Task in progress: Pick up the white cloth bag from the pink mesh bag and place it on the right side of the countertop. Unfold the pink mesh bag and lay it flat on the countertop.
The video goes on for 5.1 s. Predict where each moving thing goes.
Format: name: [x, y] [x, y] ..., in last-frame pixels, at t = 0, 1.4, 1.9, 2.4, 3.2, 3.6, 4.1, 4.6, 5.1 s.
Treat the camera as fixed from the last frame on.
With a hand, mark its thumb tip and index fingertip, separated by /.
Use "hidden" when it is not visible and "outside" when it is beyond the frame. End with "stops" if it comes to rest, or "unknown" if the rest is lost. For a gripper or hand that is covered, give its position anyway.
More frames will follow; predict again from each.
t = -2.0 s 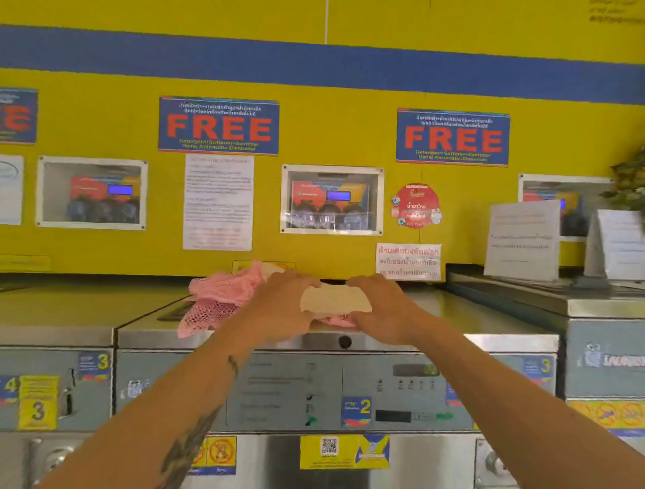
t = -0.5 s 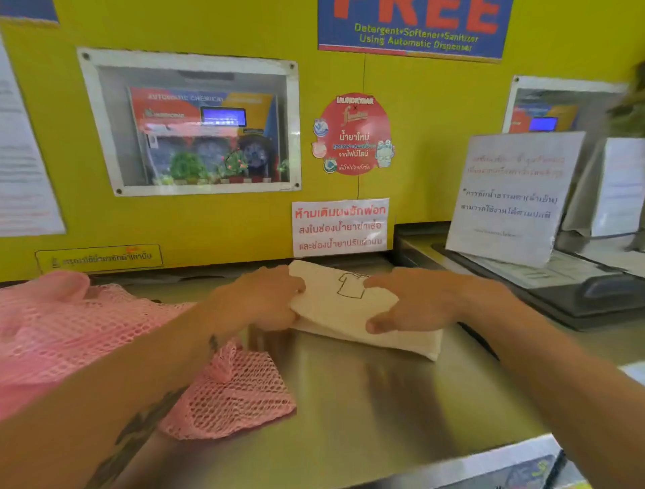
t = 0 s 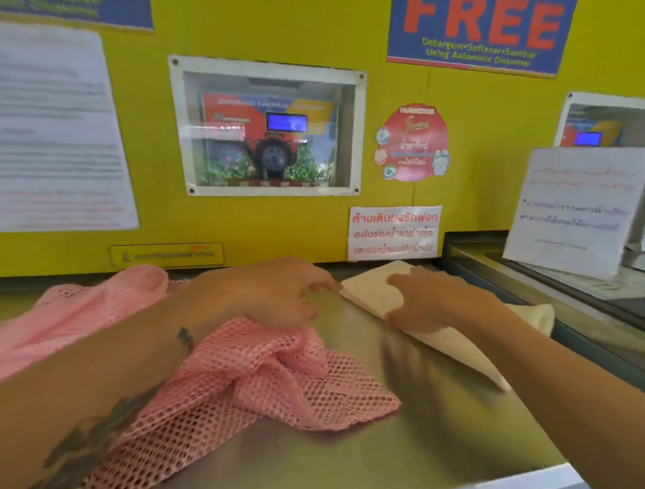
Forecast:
white cloth bag: [443, 328] [429, 338] stops
pink mesh bag: [232, 388] [232, 388] [232, 388] [208, 378] [216, 364] [224, 389] [210, 379] [219, 366] [229, 353]
pink mesh bag: [101, 308] [252, 265] [399, 289] [329, 307] stops
left hand: [324, 306]/[341, 285] [248, 240]/[263, 214] [257, 277]/[271, 265] [186, 368]/[196, 298] [133, 306]/[168, 271] [137, 333]/[164, 301] [100, 278]/[117, 266] [165, 314]/[162, 299] [123, 313]/[139, 271]
right hand: [382, 317]/[385, 284] [249, 266]/[240, 252] [419, 294]/[411, 254] [230, 349]/[222, 285] [267, 297]/[244, 262] [263, 292]/[237, 286] [223, 288]/[213, 293] [283, 248]/[289, 215] [298, 310]/[274, 267]

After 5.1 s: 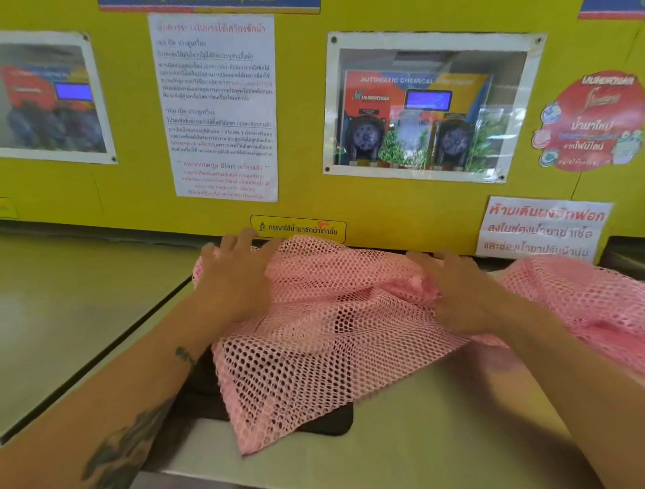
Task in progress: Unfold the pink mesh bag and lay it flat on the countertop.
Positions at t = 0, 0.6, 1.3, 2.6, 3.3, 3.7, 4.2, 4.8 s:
pink mesh bag: [328, 328] [334, 328] [313, 323] [311, 339] [315, 356] [289, 436] [303, 394] [311, 352]
left hand: [274, 275]/[285, 240] [192, 259]/[196, 238] [293, 300]/[264, 273] [271, 276]/[284, 275] [229, 321]/[215, 336] [205, 301]/[192, 324] [336, 321]/[336, 291] [313, 283]/[307, 261]
right hand: [432, 300]/[407, 252] [408, 352]/[390, 340] [379, 337]/[372, 292] [352, 321]/[335, 307] [350, 356]/[324, 326] [342, 333]/[326, 295] [386, 318]/[368, 297] [364, 296]/[373, 273]

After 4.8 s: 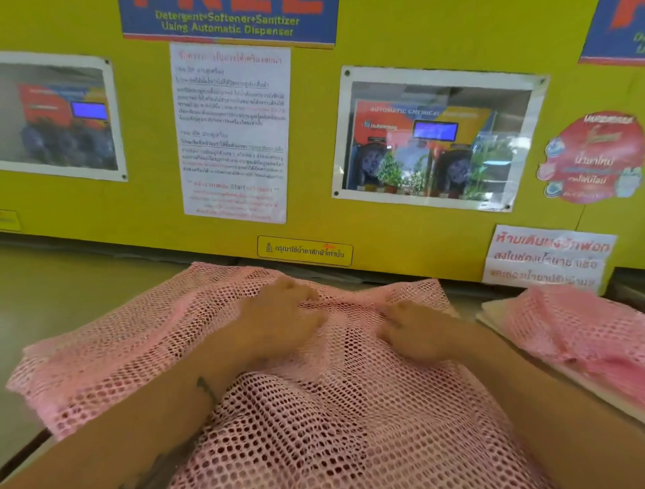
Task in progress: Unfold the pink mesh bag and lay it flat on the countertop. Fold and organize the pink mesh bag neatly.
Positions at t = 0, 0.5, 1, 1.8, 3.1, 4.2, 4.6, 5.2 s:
pink mesh bag: [322, 383] [306, 387] [299, 388] [301, 417] [228, 444] [329, 436] stops
pink mesh bag: [582, 331] [582, 331] [582, 331] [582, 331] [582, 331] [582, 331] outside outside
left hand: [322, 309]/[315, 285] [300, 319]/[271, 293] [262, 329]/[251, 295] [88, 353]/[102, 304] outside [213, 392]/[202, 339] [533, 368]/[546, 347] [547, 295]/[553, 310]
right hand: [372, 322]/[380, 298] [362, 335]/[366, 302] [344, 337]/[342, 308] [129, 440]/[141, 339] [179, 401]/[174, 365] [434, 380]/[402, 328] [569, 360]/[524, 315] [638, 302]/[601, 263]

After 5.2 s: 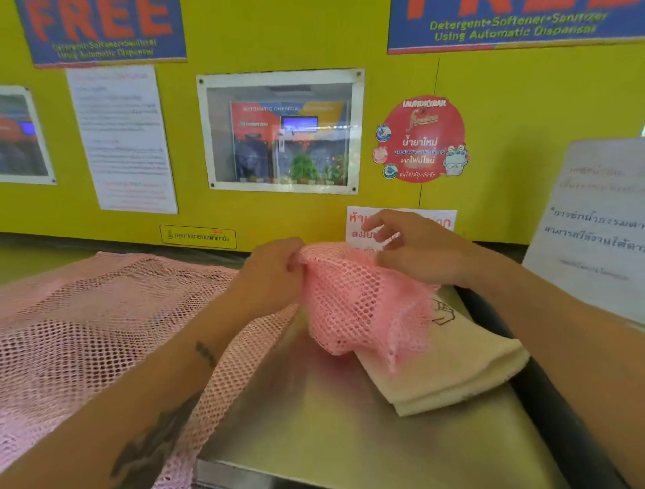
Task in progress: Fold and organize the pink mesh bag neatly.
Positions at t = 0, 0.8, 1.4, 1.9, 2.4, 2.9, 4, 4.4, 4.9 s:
pink mesh bag: [363, 300] [204, 304] [165, 263] [155, 297] [159, 349] [222, 364] [261, 387] [252, 335] [264, 367]
left hand: [299, 259]/[300, 272] [228, 333]/[238, 284] [127, 210]/[157, 196] [148, 307]/[178, 296] [193, 310]/[219, 293] [201, 262]/[221, 262] [282, 332]/[279, 329] [248, 231]/[254, 239] [278, 318]/[287, 320]
right hand: [371, 263]/[358, 232] [255, 282]/[274, 289] [272, 245]/[275, 247] [273, 236]/[259, 238] [265, 335]/[246, 292] [423, 284]/[408, 273] [305, 304]/[300, 292] [335, 258]/[327, 257] [317, 287]/[303, 272]

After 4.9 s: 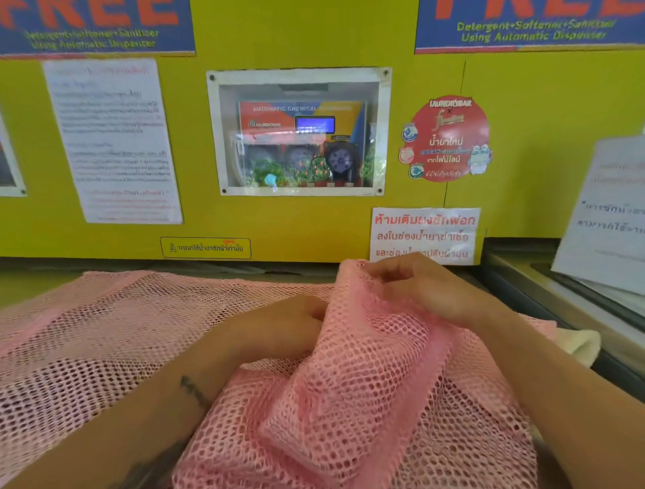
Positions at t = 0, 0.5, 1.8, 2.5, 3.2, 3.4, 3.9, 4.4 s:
pink mesh bag: [373, 388] [349, 375] [286, 353] [82, 373] [64, 404] [68, 400] [129, 381] [83, 359]
left hand: [346, 331]/[354, 332] [224, 239]/[224, 230] [170, 334]/[174, 297] outside outside outside [56, 300]/[79, 290] outside
right hand: [375, 293]/[357, 279] [404, 277]/[385, 272] [233, 213]/[224, 213] [129, 223]/[126, 222] [84, 296]/[91, 294] [91, 278]/[100, 272] [179, 289]/[183, 294] [158, 240]/[156, 237]

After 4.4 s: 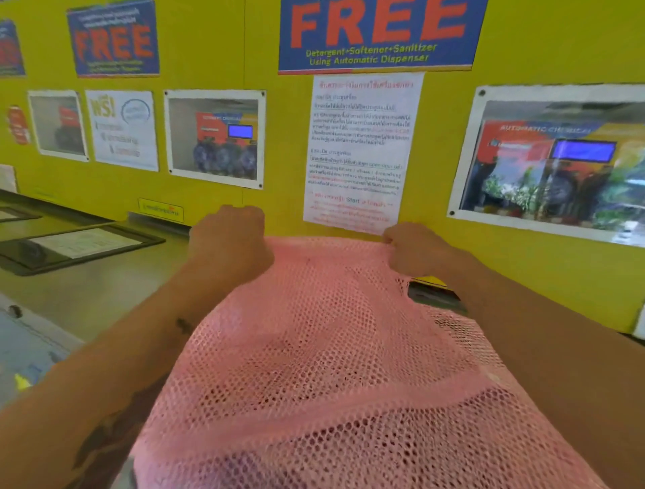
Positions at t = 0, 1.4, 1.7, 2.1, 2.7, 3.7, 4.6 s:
pink mesh bag: [333, 363] [343, 410] [358, 384] [482, 480] [431, 462] [358, 399] [360, 400]
left hand: [255, 241]/[251, 240] outside/[486, 459] [496, 413]/[499, 431] outside outside [240, 267]/[264, 249] [261, 319]/[267, 317]
right hand: [393, 256]/[387, 252] [509, 362]/[474, 332] [542, 309]/[519, 294] [596, 322]/[581, 318] [586, 346]/[552, 332] [345, 313]/[340, 310] [354, 282]/[357, 283]

